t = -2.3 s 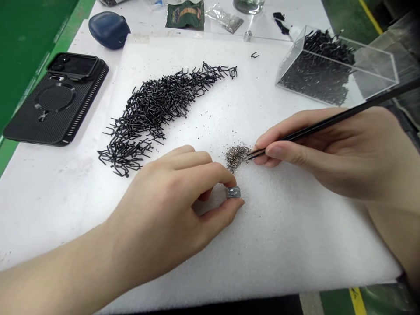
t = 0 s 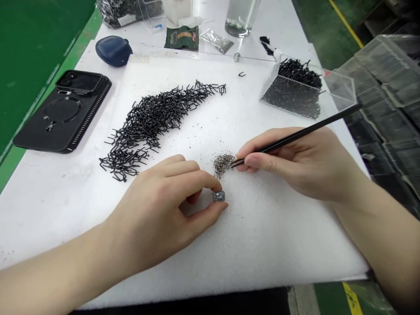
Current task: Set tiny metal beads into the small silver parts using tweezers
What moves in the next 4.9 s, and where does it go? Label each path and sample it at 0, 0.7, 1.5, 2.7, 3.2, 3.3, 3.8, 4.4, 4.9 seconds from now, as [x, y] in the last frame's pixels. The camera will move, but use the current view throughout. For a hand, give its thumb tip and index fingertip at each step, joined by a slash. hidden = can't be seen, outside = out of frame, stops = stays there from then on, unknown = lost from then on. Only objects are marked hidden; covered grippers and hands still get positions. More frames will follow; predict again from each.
black tweezers: [297, 135] [294, 135] [294, 139] [293, 137] [292, 140] stops

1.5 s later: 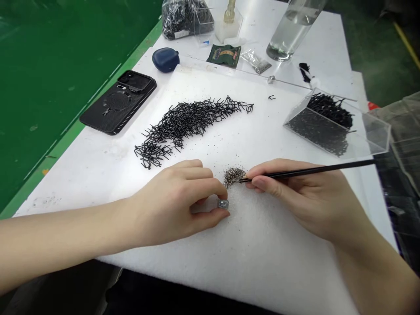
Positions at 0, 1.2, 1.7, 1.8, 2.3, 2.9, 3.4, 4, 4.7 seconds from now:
black tweezers: [307, 171] [307, 169] [305, 172] [305, 171] [304, 170] [304, 173] [305, 172] [303, 183] [298, 187]
right hand: [248, 186]/[248, 179] [249, 183]/[246, 180] [248, 181]/[245, 180] [247, 181]/[245, 180] [248, 181]/[246, 179] [246, 181]/[245, 180] [247, 181]/[245, 180] [242, 202]/[241, 203] [241, 201]/[240, 202]

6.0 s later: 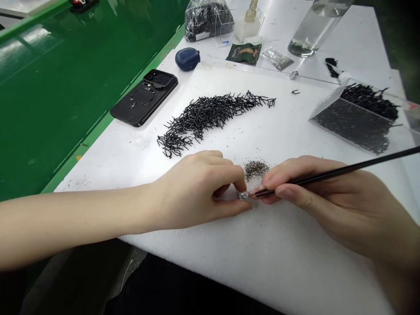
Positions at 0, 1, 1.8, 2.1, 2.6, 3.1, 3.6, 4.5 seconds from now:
black tweezers: [338, 171] [341, 170] [342, 170] [351, 160] [341, 166] [341, 164] [348, 167] [347, 170]
right hand: [269, 190]/[266, 190] [267, 188]/[263, 190] [268, 190]/[264, 193] [274, 182]/[270, 185] [269, 188]/[262, 188] [273, 187]/[270, 188] [274, 186]/[270, 188] [269, 190]/[265, 191]

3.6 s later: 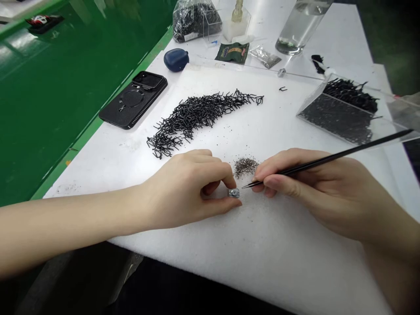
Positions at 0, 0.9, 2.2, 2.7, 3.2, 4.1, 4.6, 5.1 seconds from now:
black tweezers: [327, 159] [324, 163] [325, 163] [320, 161] [327, 161] [321, 168] [351, 191] [312, 197]
right hand: [261, 182]/[258, 184] [257, 186]/[253, 187] [254, 181]/[249, 182] [254, 180]/[250, 180] [258, 184]/[255, 184] [256, 190]/[253, 189] [306, 169]/[290, 166] [272, 127]/[256, 127]

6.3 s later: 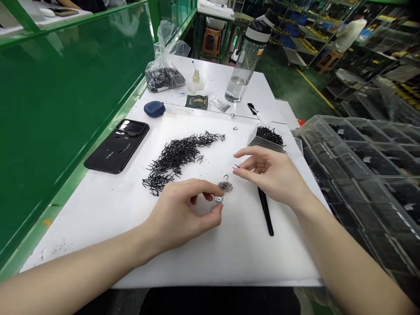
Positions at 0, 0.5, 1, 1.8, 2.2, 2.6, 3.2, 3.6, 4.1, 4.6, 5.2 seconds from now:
small silver metal part: [218, 199] [218, 185] [218, 184] [219, 184] [219, 184] [219, 186] [219, 192] [219, 194] [219, 191] [219, 190] [221, 200]
small black U-shaped piece: [236, 166] [236, 173] [228, 179] [228, 184] [227, 185] [227, 188] [227, 195] [227, 195] [227, 193] [227, 191] [242, 169]
left hand: [216, 206]/[223, 199] [224, 194]/[226, 180] [222, 192]/[220, 180] [226, 194]/[222, 178] [227, 193]/[223, 178] [226, 196]/[221, 182] [225, 204]/[221, 189] [227, 205]/[222, 189] [224, 203]/[220, 188] [225, 202]/[221, 187] [230, 219]/[230, 219]
right hand: [235, 169]/[235, 160] [237, 177]/[242, 174] [233, 186]/[232, 180] [231, 189]/[239, 180] [235, 188]/[237, 178] [237, 188]/[236, 186] [235, 193]/[235, 198] [233, 192]/[231, 196] [231, 195]/[233, 191] [234, 194]/[237, 182] [244, 171]/[252, 156]

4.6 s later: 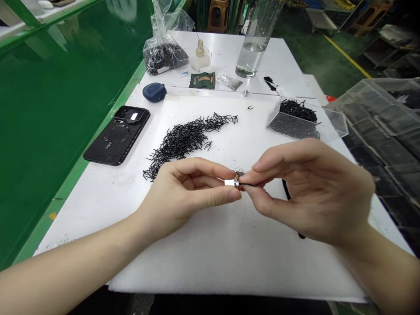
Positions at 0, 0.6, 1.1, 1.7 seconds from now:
small silver metal part: [232, 182] [234, 195] [237, 205] [237, 205]
small black U-shaped piece: [243, 184] [263, 153] [258, 158] [258, 160]
left hand: [240, 198]/[234, 178] [246, 217]/[247, 218] [236, 204]/[252, 172] [238, 218]/[269, 165]
right hand: [252, 187]/[259, 171] [264, 157]/[280, 133] [256, 164]/[272, 138] [256, 165]/[272, 141]

